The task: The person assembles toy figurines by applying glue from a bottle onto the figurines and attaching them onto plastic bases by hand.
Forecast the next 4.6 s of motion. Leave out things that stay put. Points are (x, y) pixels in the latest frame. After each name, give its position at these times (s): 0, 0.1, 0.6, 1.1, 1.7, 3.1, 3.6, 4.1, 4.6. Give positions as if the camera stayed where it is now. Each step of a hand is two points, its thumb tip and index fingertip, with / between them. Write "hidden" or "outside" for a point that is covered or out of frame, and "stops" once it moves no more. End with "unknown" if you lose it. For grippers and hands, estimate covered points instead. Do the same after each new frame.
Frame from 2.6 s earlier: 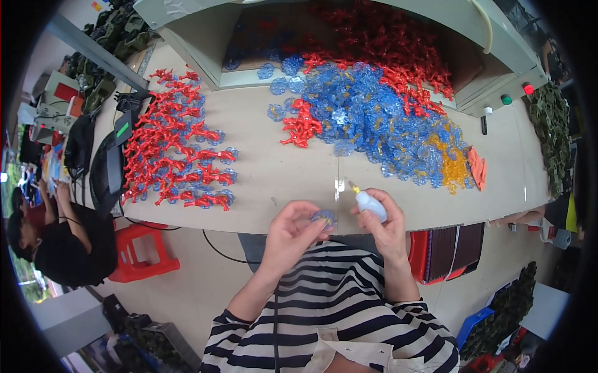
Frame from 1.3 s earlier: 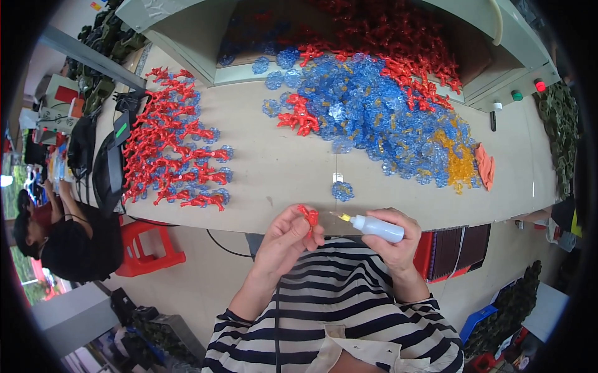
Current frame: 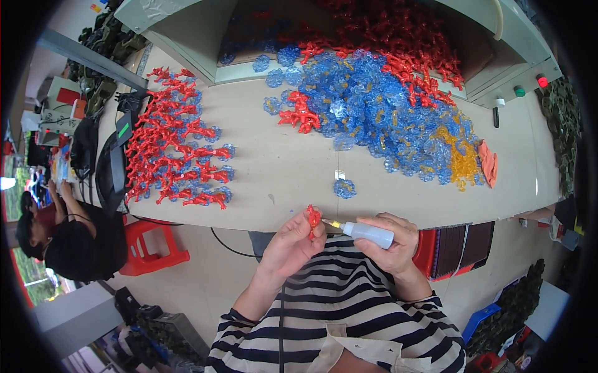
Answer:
white glue bottle with yellow nozzle: (368, 233) (373, 233) (371, 238) (390, 187) stops
translucent blue plastic base: (344, 188) (344, 188) (344, 188) (344, 188) (341, 194) (347, 240) (344, 251) (345, 257) (349, 252)
red toy figurine: (313, 220) (313, 220) (316, 219) (316, 221) (306, 224) (330, 239) (327, 244) stops
left hand: (302, 220)/(318, 213) (303, 219)/(318, 212) (306, 218)/(322, 211) (312, 225)/(322, 217) (304, 227)/(312, 217) (325, 240)/(333, 233) (328, 248)/(332, 236) (330, 248)/(332, 238) (328, 247)/(323, 238)
right hand: (358, 240)/(363, 219) (360, 239)/(365, 218) (356, 244)/(362, 222) (382, 195)/(388, 175) (354, 201)/(347, 178) (341, 258)/(338, 220) (340, 265)/(336, 232) (342, 257)/(343, 244) (353, 243)/(350, 240)

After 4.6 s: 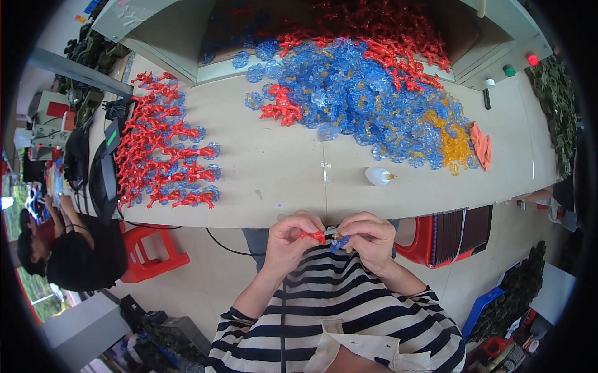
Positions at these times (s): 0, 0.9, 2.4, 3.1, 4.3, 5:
white glue bottle with yellow nozzle: (378, 175) (378, 175) (378, 175) (372, 179) (374, 229) (374, 231)
translucent blue plastic base: (340, 244) (329, 257) hidden (237, 163) stops
red toy figurine: (315, 237) (317, 246) (246, 172) (231, 166) stops
bunch of red toy figurines: (280, 106) (280, 106) (280, 106) (304, 142) (312, 156) (312, 156)
left hand: (319, 240)/(313, 231) (322, 254)/(316, 250) (250, 181)/(244, 165) (310, 153)/(297, 135) (309, 221)/(315, 204) (310, 220)/(315, 211)
right hand: (345, 234)/(341, 232) (328, 259)/(335, 247) (350, 226)/(353, 204) (369, 191)/(376, 173) (354, 239)/(363, 213) (356, 240)/(363, 216)

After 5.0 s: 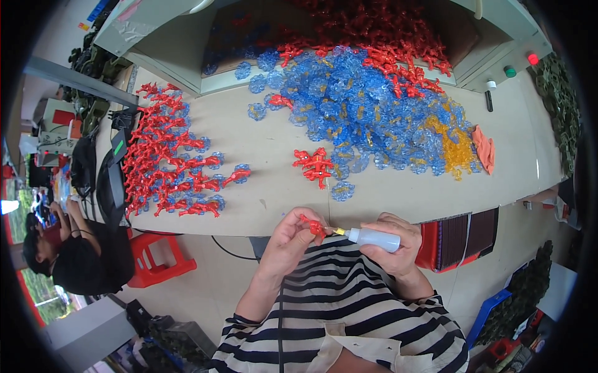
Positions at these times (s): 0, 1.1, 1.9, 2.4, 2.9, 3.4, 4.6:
white glue bottle with yellow nozzle: (375, 239) (374, 240) (394, 185) stops
red toy figurine: (314, 227) (310, 225) (307, 220) (308, 226) (320, 233) (326, 243) (324, 244)
translucent blue plastic base: (342, 191) (342, 191) (342, 191) (341, 201) (343, 234) (345, 246) (342, 254)
left hand: (313, 229)/(318, 219) (311, 223)/(314, 215) (310, 225)/(307, 212) (314, 230)/(312, 216) (321, 237)/(323, 222) (324, 239)/(329, 236) (332, 247)/(331, 244)
right hand: (358, 247)/(365, 224) (358, 247)/(364, 227) (395, 199)/(408, 182) (349, 209)/(351, 197) (349, 233)/(350, 223) (348, 247)/(348, 239) (338, 258)/(343, 240)

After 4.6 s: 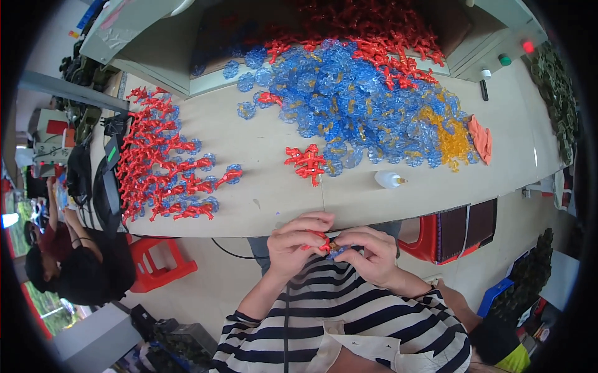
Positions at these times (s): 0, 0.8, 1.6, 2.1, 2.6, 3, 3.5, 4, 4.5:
white glue bottle with yellow nozzle: (389, 179) (389, 179) (389, 179) (389, 179) (377, 203) (357, 210) (371, 217) (368, 235) (370, 237)
red toy figurine: (320, 242) (325, 253) (316, 245) (243, 194) stops
translucent blue plastic base: (338, 252) (335, 264) (332, 247) (288, 220) (248, 193) stops
red toy figurine: hidden hidden hidden hidden (323, 201) (338, 230) (314, 217) stops
left hand: (329, 245)/(327, 242) (328, 252)/(329, 252) (316, 245)/(321, 239) (312, 196)/(304, 171) (317, 218)/(316, 210) (324, 230)/(329, 224) (306, 218)/(318, 205) stops
right hand: (335, 256)/(339, 237) (334, 268)/(339, 253) (331, 251)/(330, 238) (393, 203)/(409, 187) (369, 211)/(378, 190) (343, 218)/(349, 196) (357, 228)/(368, 204) (349, 243)/(361, 218) (351, 243)/(361, 218)

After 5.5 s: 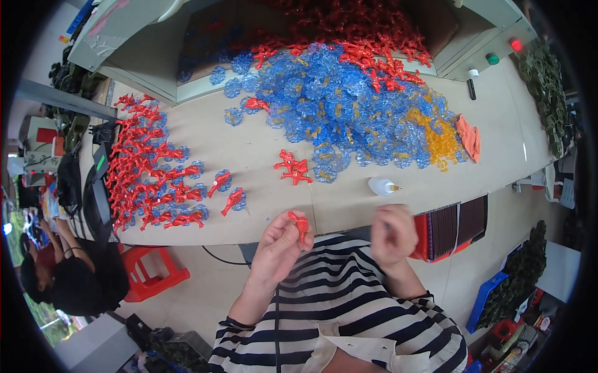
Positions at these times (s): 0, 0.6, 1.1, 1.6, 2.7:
red toy figurine: (300, 225) (291, 227) (296, 220) (304, 230) (294, 247)
translucent blue plastic base: (324, 173) (320, 192) (316, 214) hidden (319, 257)
left hand: (291, 225)/(301, 212) (286, 229)/(292, 214) (293, 224)/(297, 210) (302, 232)/(299, 223) (294, 249)/(290, 239)
right hand: (370, 218)/(381, 207) (326, 200)/(329, 185) (322, 228)/(318, 199) (328, 235)/(322, 225) (330, 252)/(330, 248)

